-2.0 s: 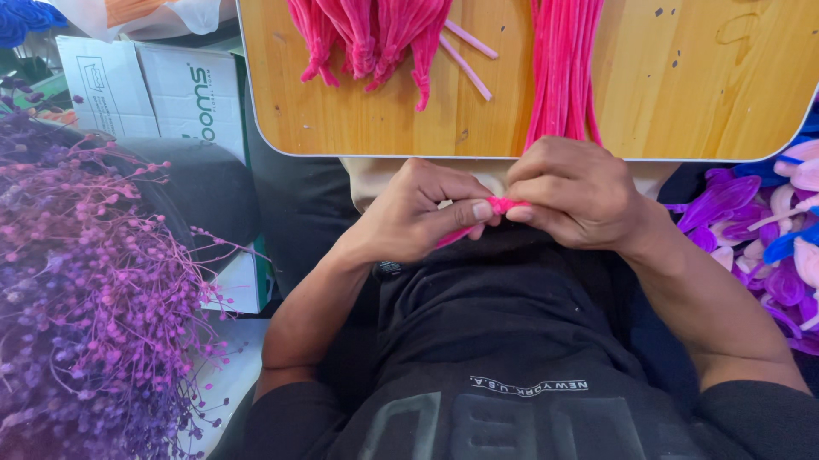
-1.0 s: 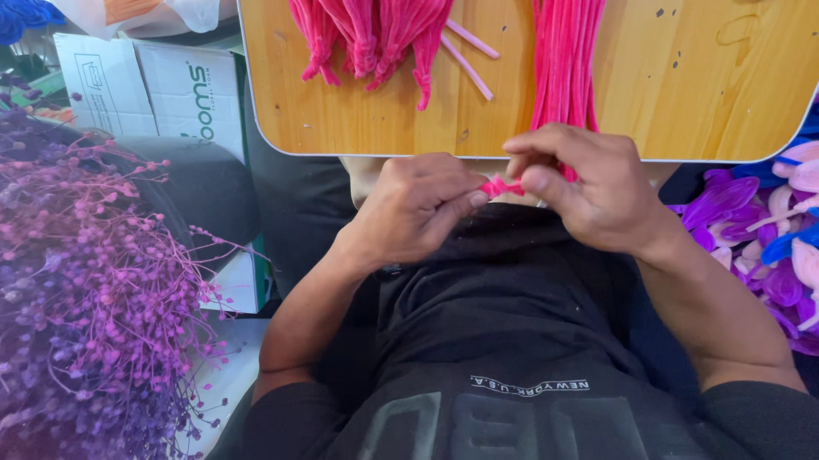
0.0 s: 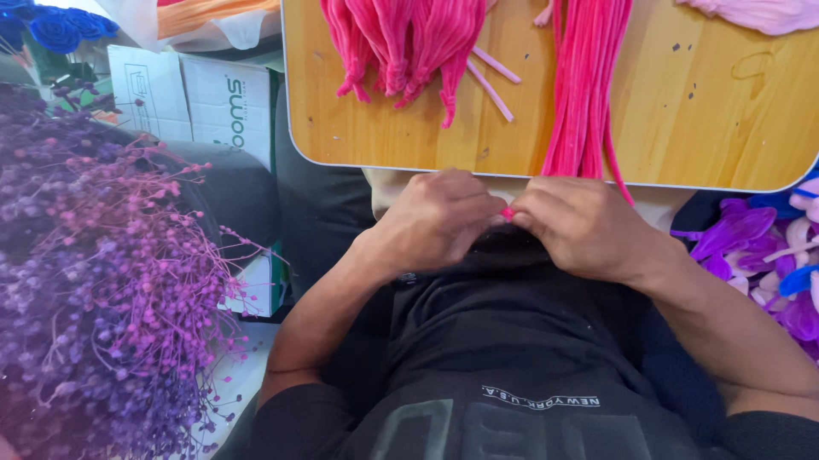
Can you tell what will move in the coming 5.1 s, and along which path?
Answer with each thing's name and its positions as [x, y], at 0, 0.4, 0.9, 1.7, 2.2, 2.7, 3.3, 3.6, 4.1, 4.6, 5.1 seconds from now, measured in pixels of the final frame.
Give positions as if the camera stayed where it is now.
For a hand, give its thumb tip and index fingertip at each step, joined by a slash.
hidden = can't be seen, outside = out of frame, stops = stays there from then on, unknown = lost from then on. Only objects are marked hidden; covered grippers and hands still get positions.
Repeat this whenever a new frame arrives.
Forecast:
pink pipe-cleaner petal: [505, 213] [541, 74] [562, 112] [570, 172] [562, 174] [561, 175] [529, 217] [533, 220] [535, 224] [545, 191] [569, 178]
left hand: [503, 212]/[498, 216] [527, 166]/[512, 136] [543, 172]/[535, 191] [536, 214]/[532, 227] [529, 205]/[529, 215] [521, 219]/[516, 230] [547, 176]/[563, 193] [550, 174]/[555, 210] [560, 175]/[546, 226] [545, 203]/[539, 233] [542, 188]/[530, 241]
right hand: [511, 208]/[524, 215] [551, 171]/[552, 160] [559, 180]/[557, 145] [572, 127]/[531, 131] [517, 180]/[474, 187] [635, 106]/[523, 128] [543, 170]/[536, 153] [578, 171]/[528, 169] [567, 162]/[536, 179] [636, 122]/[552, 109] [608, 98]/[582, 166]

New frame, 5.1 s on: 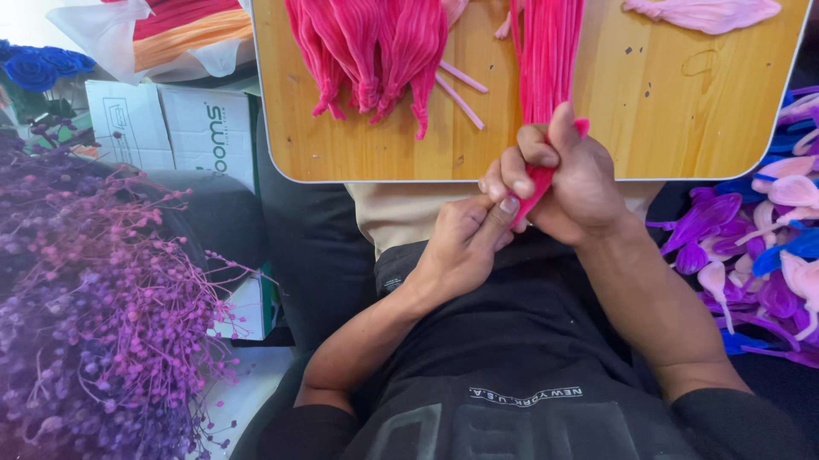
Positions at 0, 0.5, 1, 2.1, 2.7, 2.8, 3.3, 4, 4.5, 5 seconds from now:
pink pipe-cleaner petal: [537, 179] [538, 172] [534, 159] [525, 163] [511, 155] [511, 161] [494, 199] [498, 209] [486, 190] [481, 203]
left hand: [513, 190]/[507, 243] [508, 197]/[514, 232] [502, 197]/[504, 223] [496, 206]/[501, 246] [501, 198]/[517, 196] [495, 190]/[489, 167] [477, 155]/[474, 156] [485, 152]/[487, 156] [474, 150]/[466, 161] [480, 154]/[469, 176]
right hand: [565, 102]/[549, 167] [552, 112]/[535, 156] [515, 139]/[490, 191] [501, 151]/[465, 175] [511, 138]/[519, 117] [499, 148]/[506, 124] [489, 177]/[498, 157] [490, 171]/[483, 167] [490, 168]/[497, 157] [476, 180]/[478, 176]

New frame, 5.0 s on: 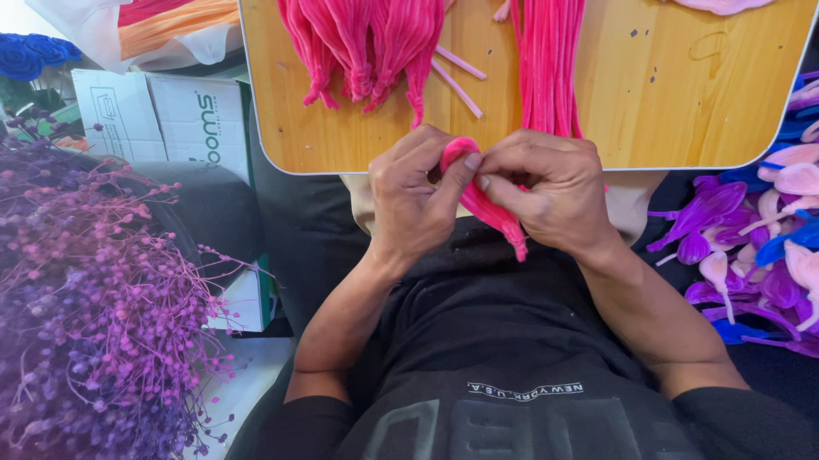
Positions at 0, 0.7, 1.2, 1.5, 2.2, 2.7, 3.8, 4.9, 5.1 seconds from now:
pink pipe-cleaner petal: [480, 195] [467, 174] [459, 162] [447, 157] [481, 165] [484, 184] [470, 168] [456, 144] [454, 138]
left hand: [480, 145]/[468, 167] [477, 142]/[472, 170] [482, 150]/[480, 160] [470, 143]/[472, 160] [460, 149]/[464, 141] [474, 153]/[473, 164] [487, 154]/[477, 165] [488, 142]/[474, 154] [486, 144]/[470, 159]
right hand: [476, 172]/[478, 168] [480, 171]/[483, 166] [495, 163]/[498, 156] [476, 183]/[482, 167] [496, 167]/[492, 135] [487, 177]/[492, 160] [490, 170]/[500, 163] [484, 170]/[494, 160] [473, 167]/[480, 169]

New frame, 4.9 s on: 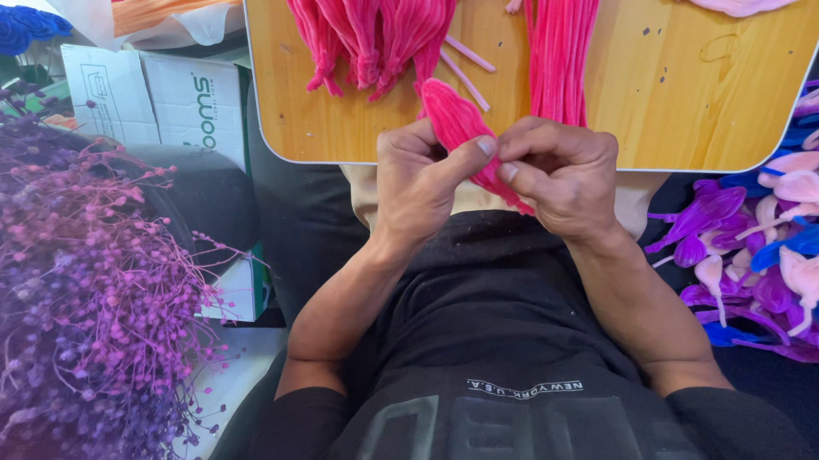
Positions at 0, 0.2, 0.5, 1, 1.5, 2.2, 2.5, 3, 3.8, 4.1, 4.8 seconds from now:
pink pipe-cleaner petal: [466, 137] [464, 131] [443, 117] [435, 109] [473, 117] [537, 154] [535, 168] [529, 153] [524, 162] [519, 176] [511, 189]
left hand: [500, 136]/[485, 148] [497, 138]/[481, 153] [471, 121]/[459, 122] [487, 129]/[474, 141] [487, 134]/[487, 144] [510, 186]/[506, 212] [497, 196]/[489, 229] [489, 199]/[482, 231] [485, 207]/[463, 234] [522, 184]/[506, 214] [535, 213]/[523, 225]
right hand: [492, 165]/[504, 155] [483, 161]/[490, 164] [488, 162]/[497, 135] [476, 163]/[485, 143] [486, 155]/[477, 154] [486, 177]/[461, 143] [492, 159]/[447, 164] [571, 110]/[493, 96] [620, 142]/[549, 79] [517, 143]/[499, 128] [509, 130]/[477, 133]

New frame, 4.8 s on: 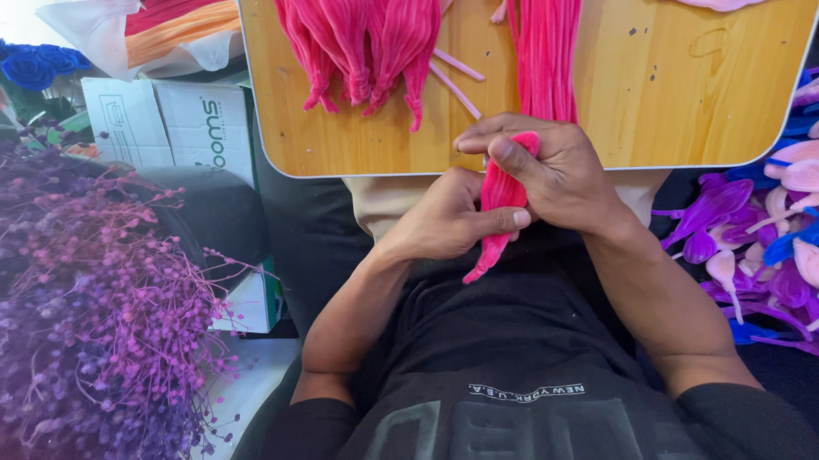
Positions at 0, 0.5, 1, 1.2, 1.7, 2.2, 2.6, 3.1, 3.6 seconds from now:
pink pipe-cleaner petal: [503, 195] [504, 215] [495, 208] [489, 201] [445, 166] [358, 31] stops
left hand: [525, 218]/[514, 230] [525, 243]/[510, 265] [517, 234]/[486, 259] [515, 230]/[511, 248] [449, 153]/[460, 163] [297, 14]/outside [423, 112]/[425, 103] [548, 92]/[519, 58] [529, 78]/[519, 40]
right hand: [493, 139]/[464, 143] [488, 191]/[462, 190] [480, 181]/[452, 172] [530, 152]/[456, 140] [538, 167]/[520, 160] [488, 305]/[473, 301] [503, 316]/[478, 295] [535, 262]/[530, 251] [571, 48]/[556, 62]

